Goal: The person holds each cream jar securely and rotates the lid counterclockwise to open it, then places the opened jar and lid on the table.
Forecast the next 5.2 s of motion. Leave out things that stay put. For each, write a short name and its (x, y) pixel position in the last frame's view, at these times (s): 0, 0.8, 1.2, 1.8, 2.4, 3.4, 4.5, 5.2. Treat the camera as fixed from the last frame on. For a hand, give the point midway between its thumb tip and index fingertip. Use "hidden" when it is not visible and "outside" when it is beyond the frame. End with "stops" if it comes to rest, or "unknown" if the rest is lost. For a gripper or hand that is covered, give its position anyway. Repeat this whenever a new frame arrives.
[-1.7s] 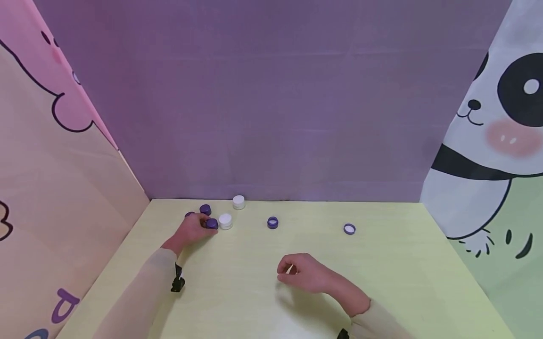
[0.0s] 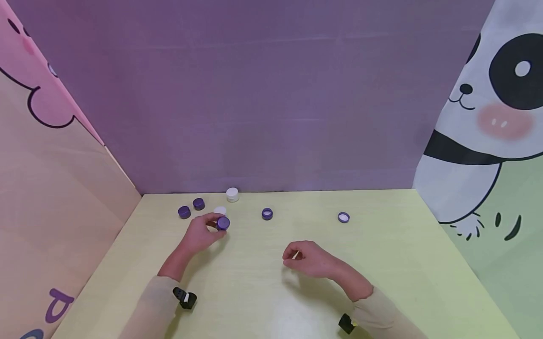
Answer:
purple cream jar: (222, 224) (252, 238) (265, 245) (275, 248) stops
purple jar lid with white liner: (223, 222) (255, 236) (269, 244) (280, 247) (286, 251) (289, 247) (288, 249) (285, 249)
left hand: (219, 223) (248, 237) (262, 244) (273, 247) (277, 250) (278, 249) (276, 251) (273, 250)
right hand: (277, 260) (282, 246) (285, 242) (280, 243) (277, 251) stops

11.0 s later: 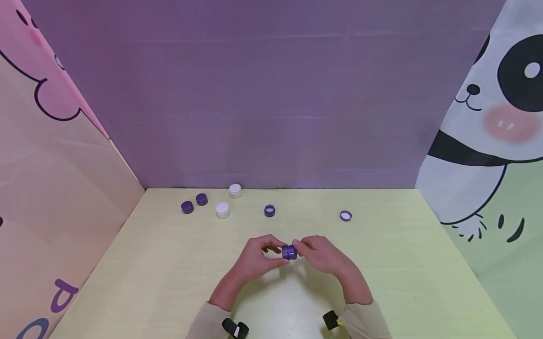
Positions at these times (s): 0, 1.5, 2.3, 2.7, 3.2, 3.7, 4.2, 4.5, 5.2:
purple cream jar: (285, 252) (282, 250) (282, 252) (281, 251) (282, 252) (282, 252) (278, 247) stops
purple jar lid with white liner: (293, 252) (302, 245) (307, 241) (313, 239) (325, 230) (338, 224) (346, 222) stops
left hand: (279, 251) (276, 247) (277, 250) (275, 250) (276, 251) (275, 251) (271, 245) stops
right hand: (286, 246) (292, 245) (299, 243) (304, 240) (316, 231) (329, 225) (337, 223) stops

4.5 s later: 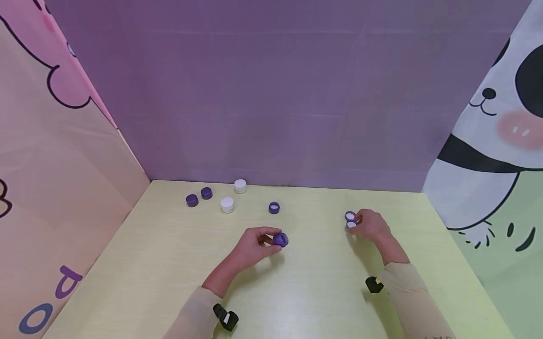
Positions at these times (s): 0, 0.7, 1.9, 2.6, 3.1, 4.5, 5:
purple cream jar: (280, 240) (279, 243) (275, 240) (264, 223) (261, 214) (263, 205) (263, 205)
left hand: (274, 238) (274, 242) (269, 239) (259, 224) (258, 214) (258, 205) (259, 205)
right hand: (343, 225) (344, 227) (343, 223) (331, 228) (319, 235) (311, 245) (309, 246)

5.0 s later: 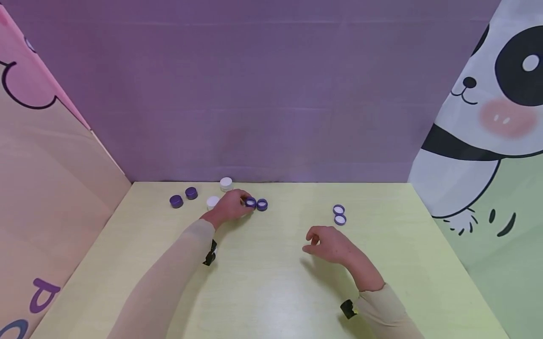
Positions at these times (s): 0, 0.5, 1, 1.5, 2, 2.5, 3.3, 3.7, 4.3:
left hand: (246, 204) (245, 205) (246, 204) (237, 194) (201, 192) (169, 199) stops
right hand: (298, 243) (297, 244) (297, 245) (298, 247) (295, 249) (279, 255) (238, 270) stops

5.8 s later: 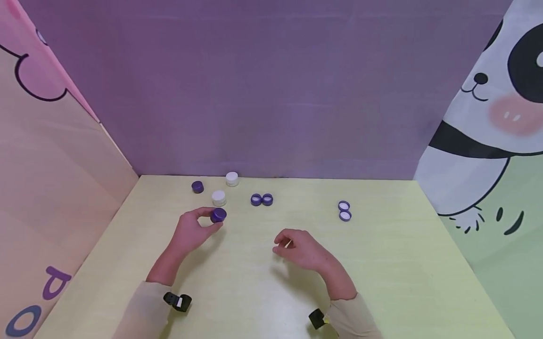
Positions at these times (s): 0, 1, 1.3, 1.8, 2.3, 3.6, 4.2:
purple cream jar with lid: (218, 216) (249, 229) (258, 232) (268, 235) (271, 237) stops
left hand: (213, 215) (244, 229) (253, 232) (263, 236) (266, 238) stops
right hand: (267, 246) (265, 245) (265, 243) (268, 238) (266, 239) (267, 238) (265, 235)

